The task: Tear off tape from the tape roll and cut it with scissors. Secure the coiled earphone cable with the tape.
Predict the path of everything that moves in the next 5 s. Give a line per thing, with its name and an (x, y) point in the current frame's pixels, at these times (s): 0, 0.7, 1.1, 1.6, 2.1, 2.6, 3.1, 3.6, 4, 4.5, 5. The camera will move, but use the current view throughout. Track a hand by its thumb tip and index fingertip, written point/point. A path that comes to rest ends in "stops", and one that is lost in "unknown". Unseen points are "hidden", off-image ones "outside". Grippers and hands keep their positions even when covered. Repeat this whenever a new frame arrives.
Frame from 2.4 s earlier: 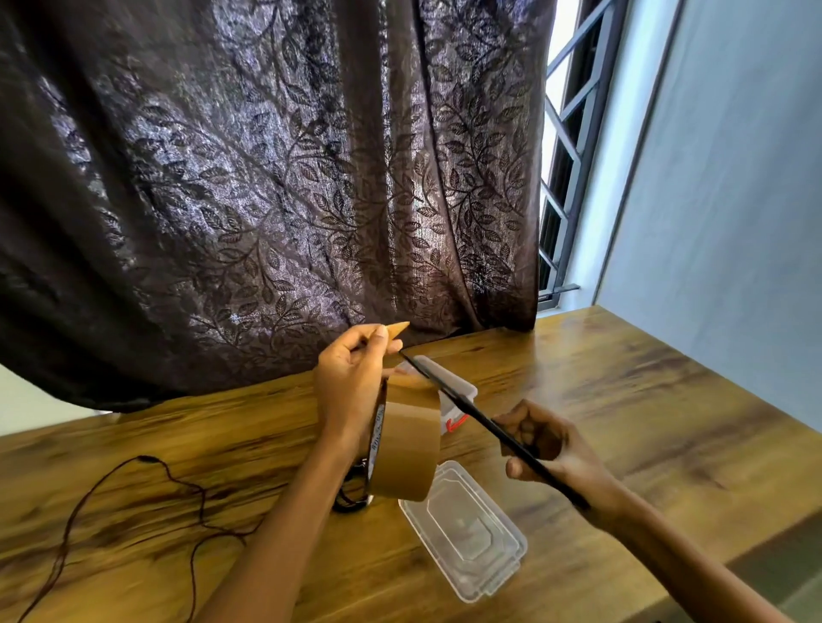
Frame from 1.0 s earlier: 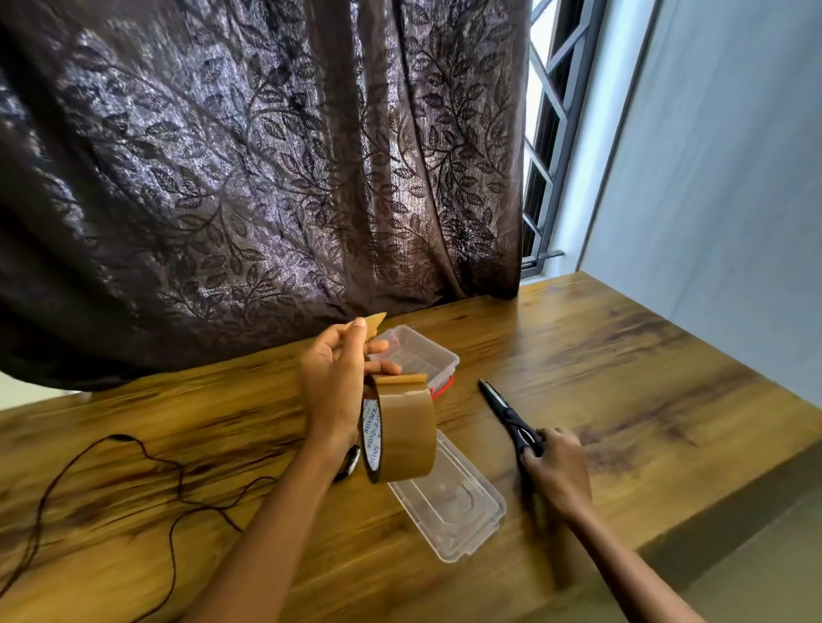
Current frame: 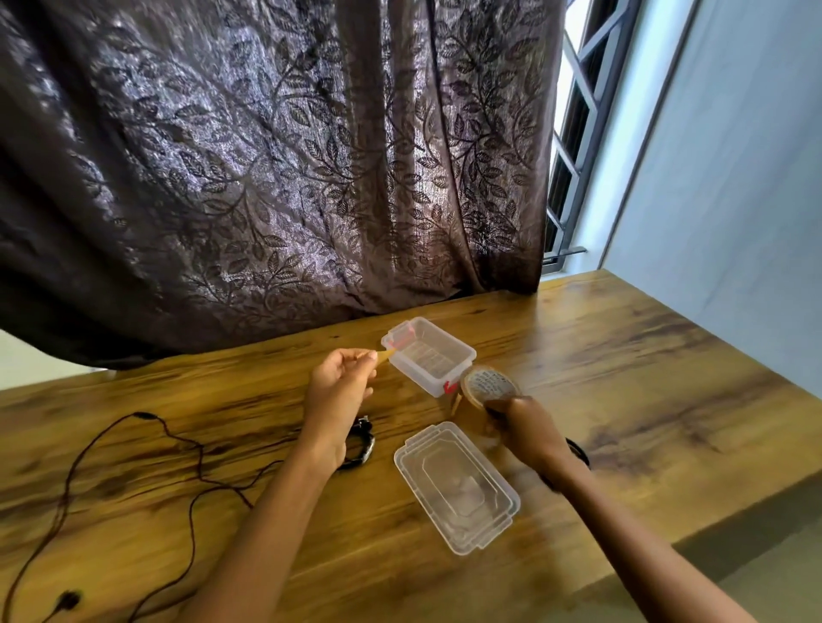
piece of brown tape: (384, 356) (372, 368) (365, 372) (369, 385) (371, 400) (373, 411) (382, 407) (392, 350) (402, 348) (409, 343) (416, 345)
coiled black cable with silver plugs: (358, 443) (358, 443) (358, 443) (358, 443) (358, 443) (354, 448) (358, 430) (378, 395) (397, 395) (401, 391) (417, 385)
left hand: (371, 350)/(377, 353) (360, 361)/(376, 369) (356, 362)/(377, 367) (332, 389)/(342, 391) (344, 427)/(326, 419) (336, 439)/(337, 423) (353, 414)/(352, 411) (379, 374)/(385, 360) (404, 369)/(403, 355) (411, 361)/(404, 350) (413, 356)/(408, 346)
right hand: (490, 419)/(476, 405) (420, 395)/(424, 379) (371, 366)/(369, 364) (380, 371)/(377, 370) (384, 402)/(364, 417) (384, 414)/(365, 426) (392, 408)/(382, 418) (400, 358)/(405, 356) (413, 360)/(416, 351) (417, 368)/(419, 345) (429, 367)/(425, 322)

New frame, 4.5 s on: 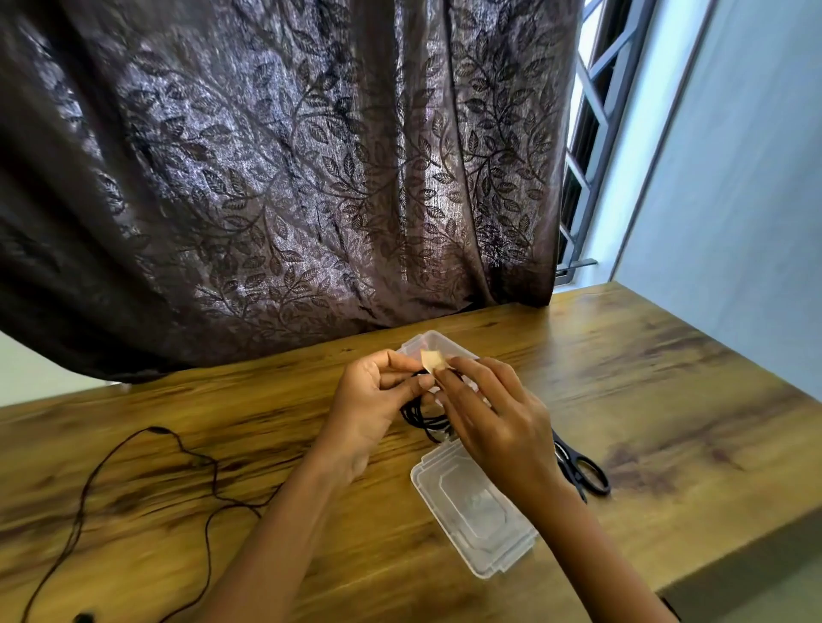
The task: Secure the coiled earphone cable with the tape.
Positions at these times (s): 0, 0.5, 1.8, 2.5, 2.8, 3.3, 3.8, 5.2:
piece of brown tape: (433, 361) (442, 364) (439, 367) (431, 363) (433, 361) (454, 377) (458, 379) (408, 415)
coiled black cable with silver plugs: (425, 410) (442, 404) (443, 404) (447, 405) (449, 402) (457, 407) (456, 409) (402, 443)
left hand: (435, 379)/(429, 367) (438, 374)/(433, 364) (443, 383)/(434, 365) (432, 371)/(431, 364) (424, 358)/(414, 356) (471, 398)/(452, 370) (454, 382)/(459, 370) (395, 417)/(410, 427)
right hand: (441, 386)/(443, 362) (457, 386)/(450, 339) (459, 393)/(451, 368) (440, 395)/(447, 364) (445, 391)/(438, 341) (466, 386)/(442, 360) (473, 393)/(453, 370) (412, 432)/(399, 396)

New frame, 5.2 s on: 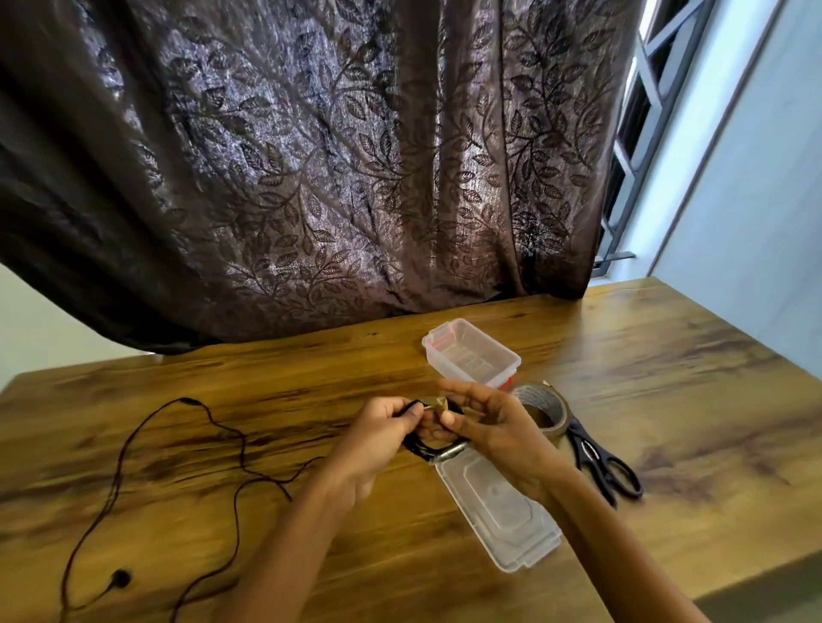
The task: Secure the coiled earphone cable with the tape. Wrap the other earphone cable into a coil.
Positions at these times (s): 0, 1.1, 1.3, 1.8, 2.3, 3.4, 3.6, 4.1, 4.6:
piece of brown tape: (441, 405) (407, 394) (403, 403) (404, 411) (403, 413) hidden hidden hidden hidden
coiled black cable with silver plugs: (434, 433) (401, 416) (399, 422) stops
black wired earphones: (194, 402) (194, 402) (194, 402) (194, 402) (194, 402) (194, 402) (194, 402) (185, 409) (237, 422)
left hand: (426, 406)/(442, 417) (389, 396)/(405, 403) (386, 404)/(401, 413) (386, 417)/(389, 416) (384, 411)/(379, 410) (178, 516)/(191, 510) (148, 560)/(160, 551) (213, 509)/(228, 539) (332, 374)/(351, 383)
right hand: (445, 422)/(431, 384) (421, 397)/(409, 385) (420, 411)/(409, 399) (420, 414)/(417, 413) (420, 406)/(415, 409) (268, 538)/(259, 519) (237, 611)/(222, 577) (257, 524)/(252, 512) (354, 407)/(337, 372)

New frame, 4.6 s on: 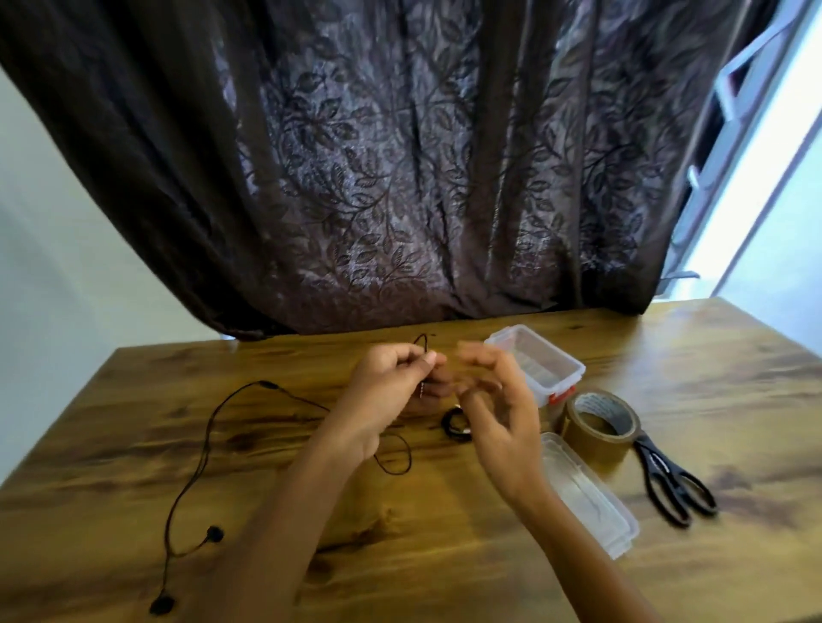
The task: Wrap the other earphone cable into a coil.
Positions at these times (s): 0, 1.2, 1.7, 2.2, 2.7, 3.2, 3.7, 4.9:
black wired earphones: (315, 403) (544, 391) (597, 330) (601, 310) (593, 316) (548, 282) (497, 278) (533, 252)
left hand: (435, 355)/(453, 363) (556, 189)/(571, 201) (585, 166)/(605, 196) (609, 211)/(593, 212) (584, 218)/(605, 195) (593, 195)/(608, 181) (546, 190)/(557, 176) (578, 206)/(622, 210)
right hand: (460, 384)/(446, 351) (573, 265)/(535, 246) (598, 150)/(598, 137) (581, 187)/(574, 177) (600, 202)/(587, 202) (566, 281)/(551, 265) (536, 312)/(522, 295) (613, 210)/(583, 235)

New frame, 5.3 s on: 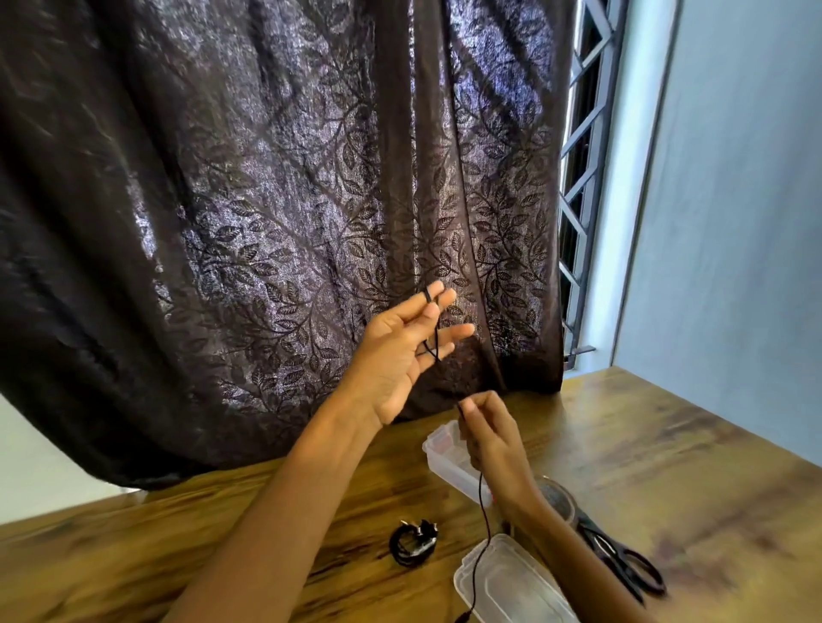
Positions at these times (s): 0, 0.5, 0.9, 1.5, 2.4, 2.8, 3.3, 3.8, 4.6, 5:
black wired earphones: (434, 337) (408, 331) (447, 356) (430, 333) (437, 348) (435, 340) (415, 327) (386, 361) (427, 349) (373, 334)
left hand: (440, 308)/(453, 283) (407, 340)/(412, 300) (443, 356)/(482, 345) (434, 322)/(456, 293) (442, 358)/(466, 348) (443, 338)/(473, 326) (411, 298)/(436, 277) (398, 316)/(407, 298) (424, 333)/(471, 331) (357, 305)/(396, 300)
right hand: (465, 405)/(460, 420) (457, 396)/(437, 378) (459, 313)/(452, 305) (437, 398)/(424, 392) (439, 333)/(435, 321) (450, 315)/(439, 318) (427, 381)/(412, 393) (430, 389)/(414, 379) (455, 346)/(450, 346) (415, 416)/(392, 403)

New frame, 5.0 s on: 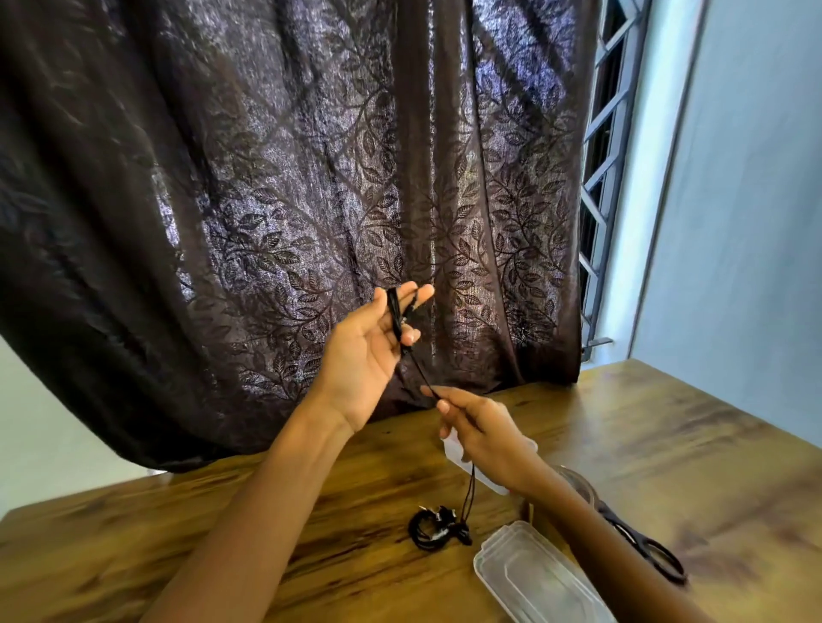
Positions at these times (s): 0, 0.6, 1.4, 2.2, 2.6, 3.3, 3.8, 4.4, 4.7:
black wired earphones: (399, 320) (421, 379) (449, 339) (410, 367) (423, 413) (450, 501) (458, 603) (452, 615) (457, 615)
left hand: (385, 290)/(423, 286) (429, 343)/(454, 389) (448, 322)/(486, 313) (403, 351)/(430, 329) (413, 399)/(436, 376) (437, 497)/(448, 498) (456, 600)/(447, 609) (442, 596)/(420, 582) (430, 582)/(423, 578)
right hand: (439, 402)/(417, 389) (429, 357)/(423, 350) (445, 350)/(447, 361) (436, 389)/(419, 395) (429, 429)/(418, 424) (465, 497)/(469, 494) (469, 602)/(480, 605) (472, 614)/(467, 614) (485, 598)/(480, 612)

